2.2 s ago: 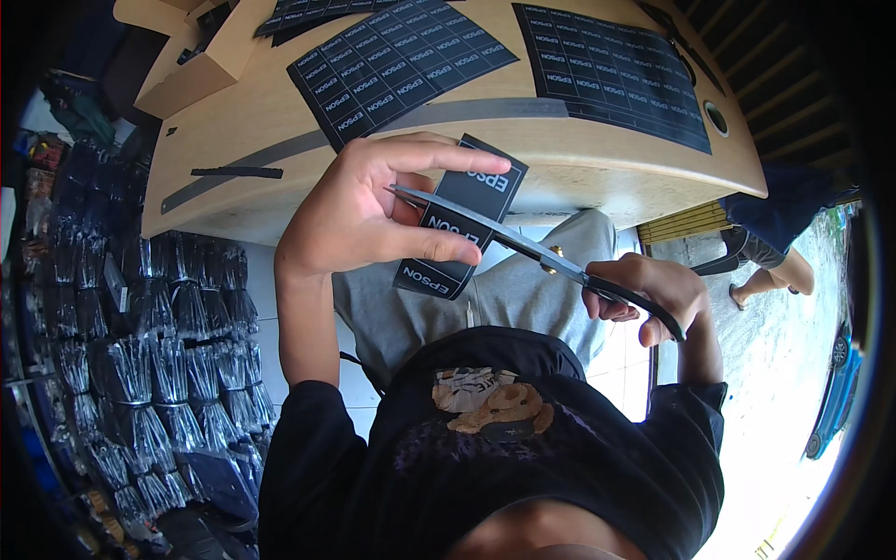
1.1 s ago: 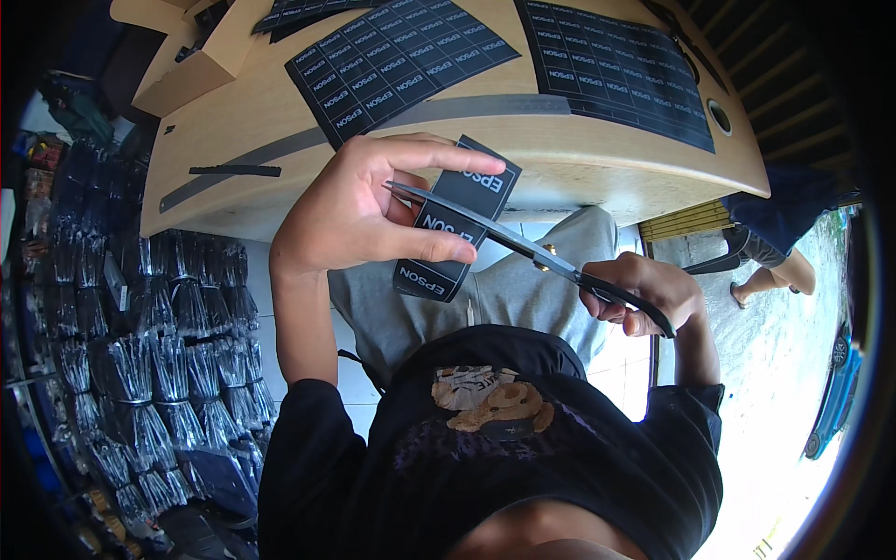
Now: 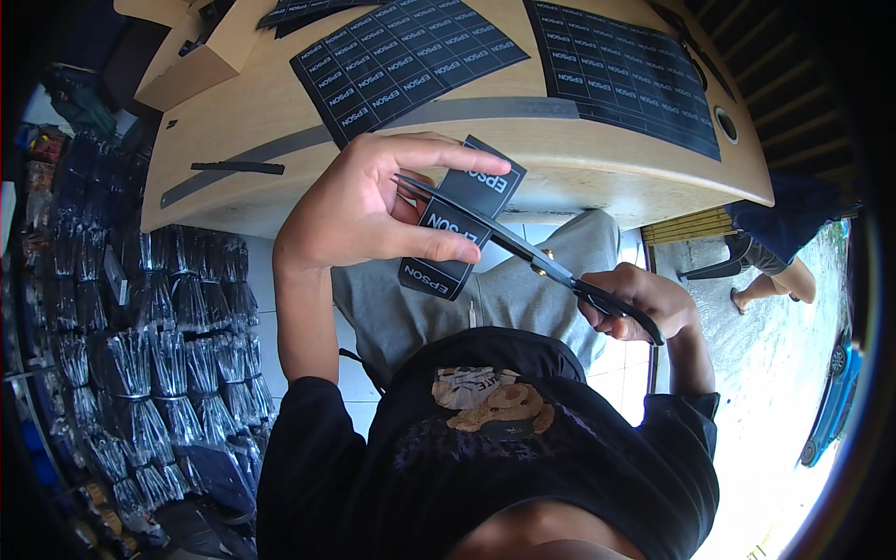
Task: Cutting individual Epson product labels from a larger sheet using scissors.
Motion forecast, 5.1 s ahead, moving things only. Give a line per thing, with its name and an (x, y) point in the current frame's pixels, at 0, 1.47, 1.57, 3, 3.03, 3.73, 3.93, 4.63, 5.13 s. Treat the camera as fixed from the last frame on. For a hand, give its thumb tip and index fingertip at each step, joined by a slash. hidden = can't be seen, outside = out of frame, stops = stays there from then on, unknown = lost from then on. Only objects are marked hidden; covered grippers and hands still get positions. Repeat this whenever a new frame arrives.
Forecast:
black-handled scissors: (549, 266) (571, 259) (570, 255) (574, 69) (573, 70) (567, 240) (571, 249) (558, 255) (555, 254)
black Epson label strip: hidden (253, 31) (246, 36) (474, 156) (472, 158) (407, 176) (394, 191) (432, 216) (433, 220)
right hand: (619, 343)/(604, 327) (605, 312)/(599, 317) (604, 310)/(598, 316) (488, 182)/(518, 142) (493, 197)/(521, 150) (625, 349)/(596, 289) (645, 347)/(605, 303) (654, 338)/(616, 312) (638, 321)/(600, 306)

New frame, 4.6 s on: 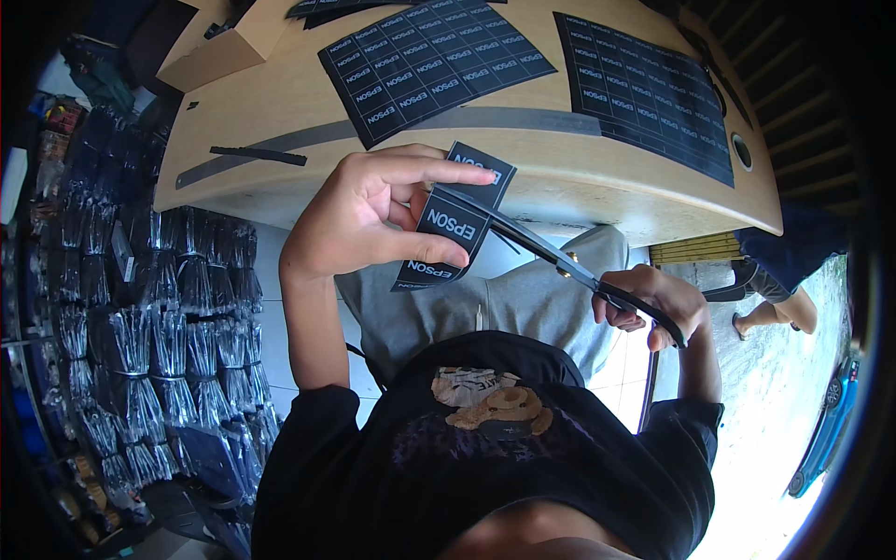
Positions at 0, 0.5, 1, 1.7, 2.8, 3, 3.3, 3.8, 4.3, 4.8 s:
left hand: (451, 260)/(481, 178) (454, 266)/(485, 182) (459, 274)/(491, 173) (458, 276)/(495, 175) unknown
right hand: (657, 356)/(621, 328) (644, 339)/(607, 321) (643, 340)/(607, 322) (642, 339)/(605, 320) (636, 340)/(604, 320) (635, 339)/(605, 321) (633, 337)/(606, 321) (632, 337)/(605, 321) (626, 337)/(603, 320) (613, 336)/(606, 322)

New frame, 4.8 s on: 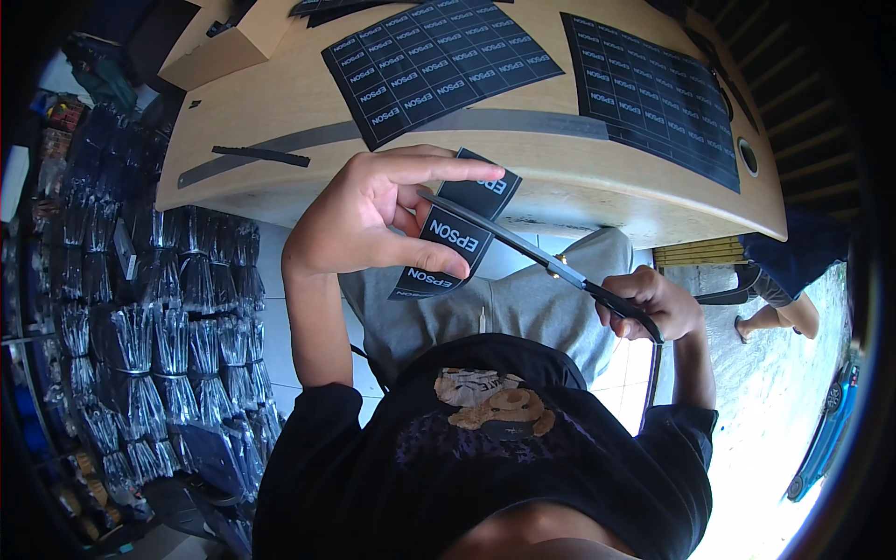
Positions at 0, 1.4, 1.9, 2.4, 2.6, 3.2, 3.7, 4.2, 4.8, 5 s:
black-handled scissors: (560, 269) (617, 206) (624, 110) (625, 115) (628, 148) (584, 292) (566, 296) stops
black Epson label strip: (454, 234) (322, 3) (532, 188) (532, 189) (497, 179) (438, 236) (458, 284) stops
left hand: (455, 272)/(489, 170) (326, 1)/outside (558, 188)/(538, 83) (540, 212)/(540, 166) (515, 188)/(505, 143) (452, 249)/(448, 160) (468, 307)/(488, 221) (471, 306)/(496, 228) stops
right hand: (617, 342)/(610, 327) (610, 322)/(589, 266) (532, 217)/(564, 178) (533, 222)/(568, 188) (576, 302)/(586, 227) (634, 397)/(607, 330) (649, 398)/(601, 344) (650, 394)/(601, 345) stops

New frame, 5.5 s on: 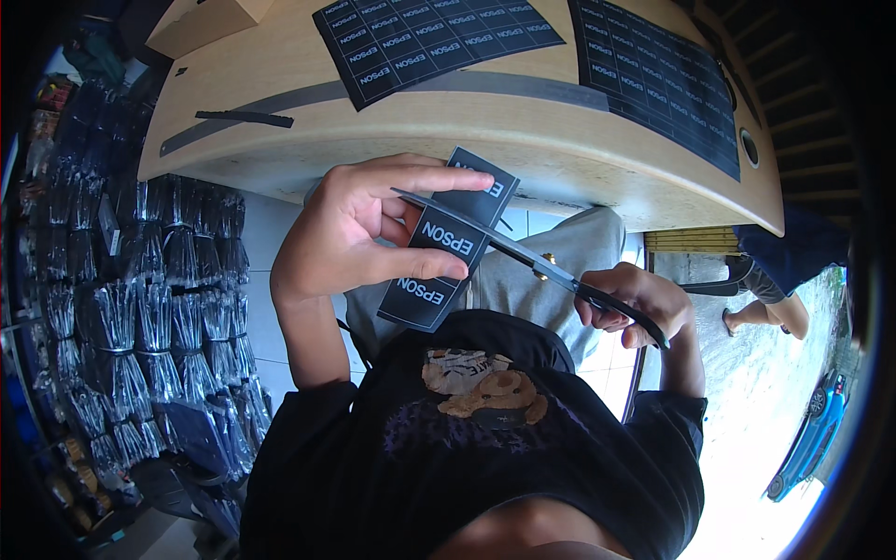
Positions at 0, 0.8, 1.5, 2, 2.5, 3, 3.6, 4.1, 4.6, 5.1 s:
black-handled scissors: (549, 270) (546, 267) (547, 270) (572, 259) (597, 249) (584, 250) (614, 101) (641, 105) (587, 189) (569, 265)
black Epson label strip: (447, 242) (446, 239) (439, 249) (414, 243) (278, 17) outside (449, 100) (523, 149) (458, 132) (458, 195)
left hand: (458, 270)/(489, 179) (451, 274)/(480, 173) (447, 275)/(480, 171) (431, 242)/(450, 133) outside outside (469, 85)/outside (534, 184)/(537, 130) (477, 177)/(472, 98) (454, 237)/(474, 161)
right hand: (631, 357)/(589, 322) (613, 349)/(592, 323) (607, 346)/(594, 327) (625, 348)/(607, 322) (636, 325)/(606, 309) (620, 324)/(591, 314) (515, 177)/(557, 147) (535, 167)/(576, 156) (614, 306)/(579, 252) (636, 361)/(591, 315)

